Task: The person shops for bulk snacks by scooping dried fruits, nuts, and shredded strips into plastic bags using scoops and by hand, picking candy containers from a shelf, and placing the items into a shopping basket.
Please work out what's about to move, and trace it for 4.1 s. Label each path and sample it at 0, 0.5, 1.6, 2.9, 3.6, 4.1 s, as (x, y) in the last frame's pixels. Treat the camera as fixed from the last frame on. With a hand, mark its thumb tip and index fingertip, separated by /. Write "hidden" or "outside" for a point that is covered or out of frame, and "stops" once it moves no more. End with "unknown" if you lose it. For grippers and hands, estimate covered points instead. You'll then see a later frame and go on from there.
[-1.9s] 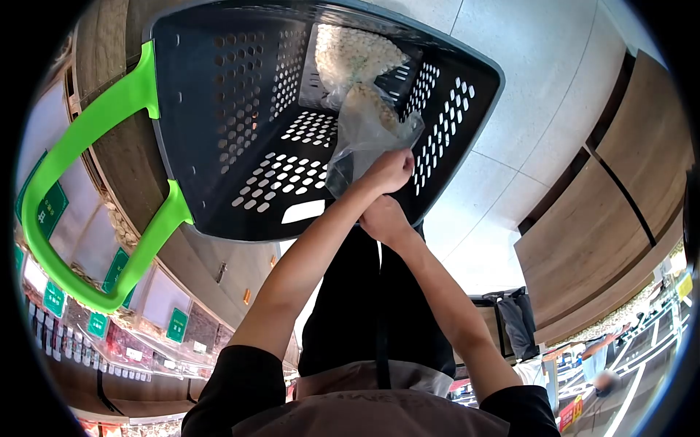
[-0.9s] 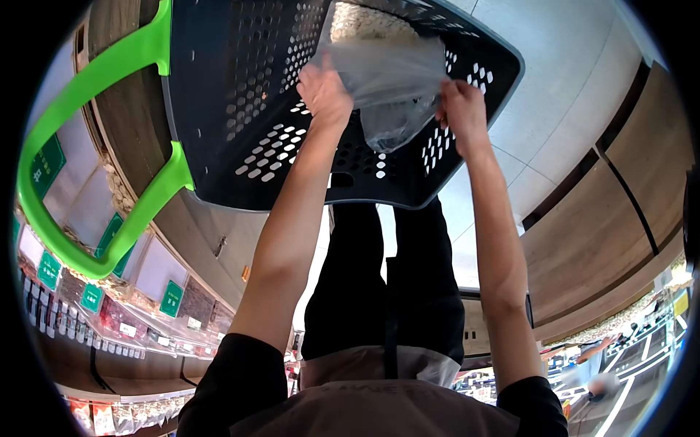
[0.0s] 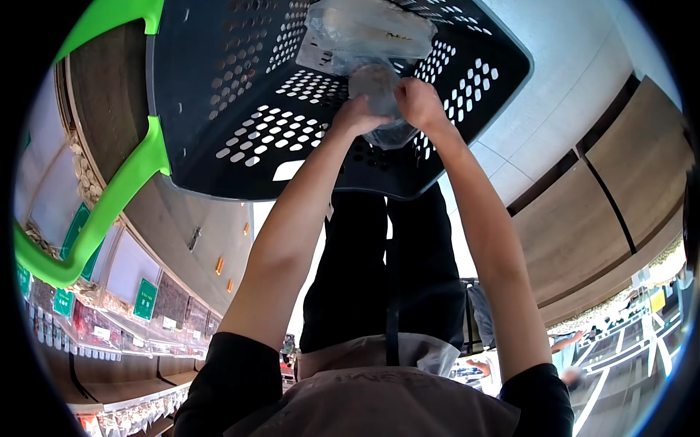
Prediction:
clear plastic bag: hidden (388, 110) (383, 263) (261, 388) (210, 372) (193, 337)
left hand: (383, 117)/(366, 104) (371, 111)/(368, 107) (298, 338)/(296, 334) (282, 407)/(266, 400) (226, 390)/(220, 382) (213, 353)/(213, 350)
right hand: (397, 93)/(400, 91) (412, 117)/(411, 96) (464, 248)/(498, 210) (264, 401)/(255, 394) (204, 384)/(214, 381) (200, 359)/(203, 354)

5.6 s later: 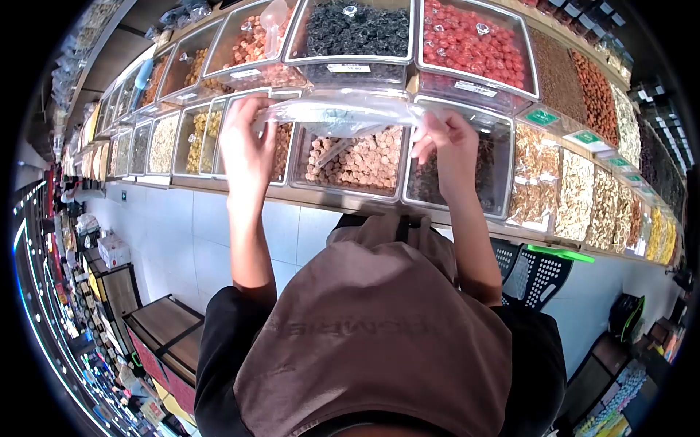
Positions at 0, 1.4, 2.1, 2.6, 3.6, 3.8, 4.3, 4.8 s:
clear plastic bag: (345, 114) (474, 150) stops
clear bin lid with knob: (235, 131) (246, 141) (352, 140) (350, 144) (349, 133) (349, 138) (347, 135) (355, 129)
left hand: (272, 114)/(269, 103) (207, 146)/(201, 146) (316, 153)/(308, 127) (337, 153)/(325, 126) (340, 155)/(332, 127) (339, 156)/(333, 130) (340, 156)/(336, 129) (365, 141)/(351, 117)
right hand: (431, 113)/(423, 122) (251, 138)/(257, 139) (382, 148)/(378, 147) (383, 146)/(379, 148) (378, 131)/(374, 132) (383, 142)/(382, 146) (383, 134)/(397, 142) (477, 174)/(483, 162)

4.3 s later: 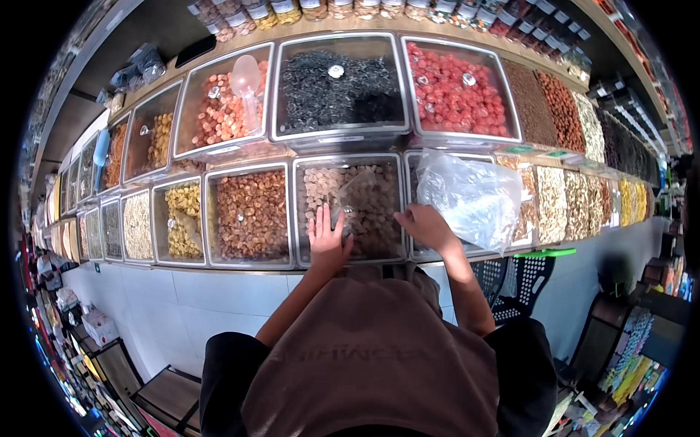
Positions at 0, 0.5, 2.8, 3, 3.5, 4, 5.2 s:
clear plastic bag: (470, 199) (474, 200) (407, 197) stops
clear bin lid with knob: (349, 209) (352, 200) hidden (330, 204) stops
clear jar of colorful candy: hidden hidden outside outside (270, 300) (458, 350) (515, 362)
clear jar of colorful candy: hidden hidden (495, 4) (522, 25) (607, 287) (481, 367) (523, 366)
left hand: (351, 237)/(342, 211) (381, 224)/(361, 201) outside (501, 0)/outside (267, 324)/(258, 277) (488, 357)/(487, 343) (541, 353)/(536, 355)
right hand: (400, 216)/(411, 219) (480, 228)/(485, 216) outside (532, 32)/(531, 20) (623, 293)/(621, 272) (497, 372)/(490, 360) (545, 361)/(538, 358)

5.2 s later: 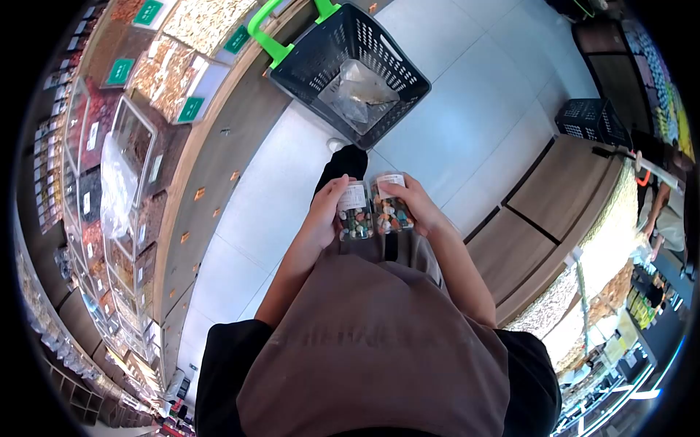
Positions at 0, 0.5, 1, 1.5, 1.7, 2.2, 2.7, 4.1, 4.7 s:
black shopping basket with green handle: (350, 76) (350, 76) (350, 76) (350, 76) (350, 76) (350, 76) (375, 91) (360, 190) (327, 225)
clear jar of colorful candy: (353, 211) (363, 119) (380, 133) stops
clear jar of colorful candy: (392, 204) (389, 110) (385, 124) stops
left hand: (344, 175)/(356, 181) (367, 109)/(350, 101) (379, 128)/(370, 123) (384, 125)/(373, 123) (389, 153)/(383, 154) (359, 195)/(361, 195) (430, 207)/(432, 206) (438, 125)/(404, 130) (382, 208)/(379, 211)
right hand: (385, 178)/(383, 179) (377, 102)/(383, 90) (382, 124)/(374, 115) (396, 115)/(393, 109) (411, 99)/(410, 92) (448, 128)/(452, 124) (358, 25)/(352, 12) (445, 127)/(436, 110) (367, 202)/(348, 209)

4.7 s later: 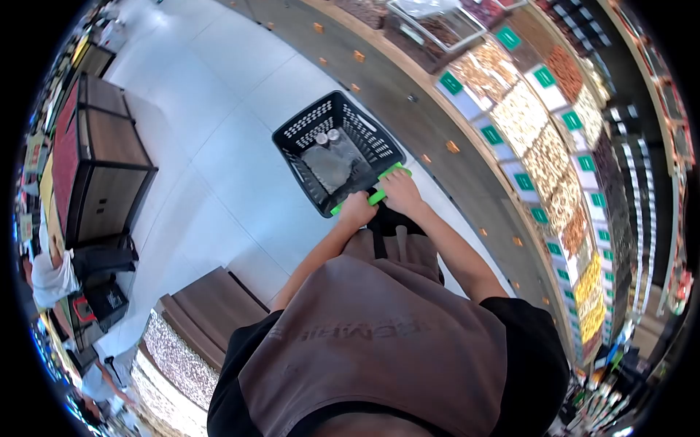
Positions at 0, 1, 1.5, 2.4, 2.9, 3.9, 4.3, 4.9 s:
black shopping basket with green handle: (337, 151) (285, 67) (269, 45) (242, 22) (229, 12) (216, 4) (216, 4) (209, 6)
left hand: (374, 205)/(367, 202) (284, 75)/(279, 78) (264, 38)/(261, 41) (235, 7)/(231, 11) outside/(215, 1) outside outside outside
right hand: (388, 193)/(383, 175) (299, 62)/(301, 62) (275, 26)/(280, 26) outside outside outside outside outside

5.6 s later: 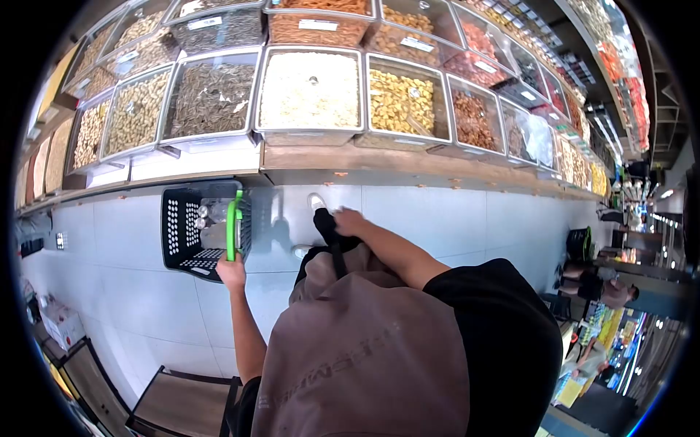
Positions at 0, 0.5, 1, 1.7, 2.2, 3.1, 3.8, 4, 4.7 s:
black shopping basket with green handle: (206, 229) (233, 222) (192, 247) stops
clear plastic bag: (534, 138) (534, 138) (536, 134) (480, 106) (447, 117) (270, 97) (292, 103) (287, 104) (295, 88)
light blue plastic scoop: outside outside outside outside outside outside outside outside (252, 50)
left hand: (237, 253)/(235, 257) (257, 250)/(237, 238) (366, 197)/(361, 204) (520, 116)/(501, 112) (452, 115)/(443, 126) (230, 77)/(233, 83) (242, 75)/(240, 78) (237, 75)/(234, 77) (214, 61)/(235, 59)
right hand: (338, 229)/(337, 218) (441, 164)/(443, 160) (537, 136)/(550, 140) (544, 125)/(541, 124) (526, 116)/(524, 114) outside outside outside (278, 71)/(282, 47)

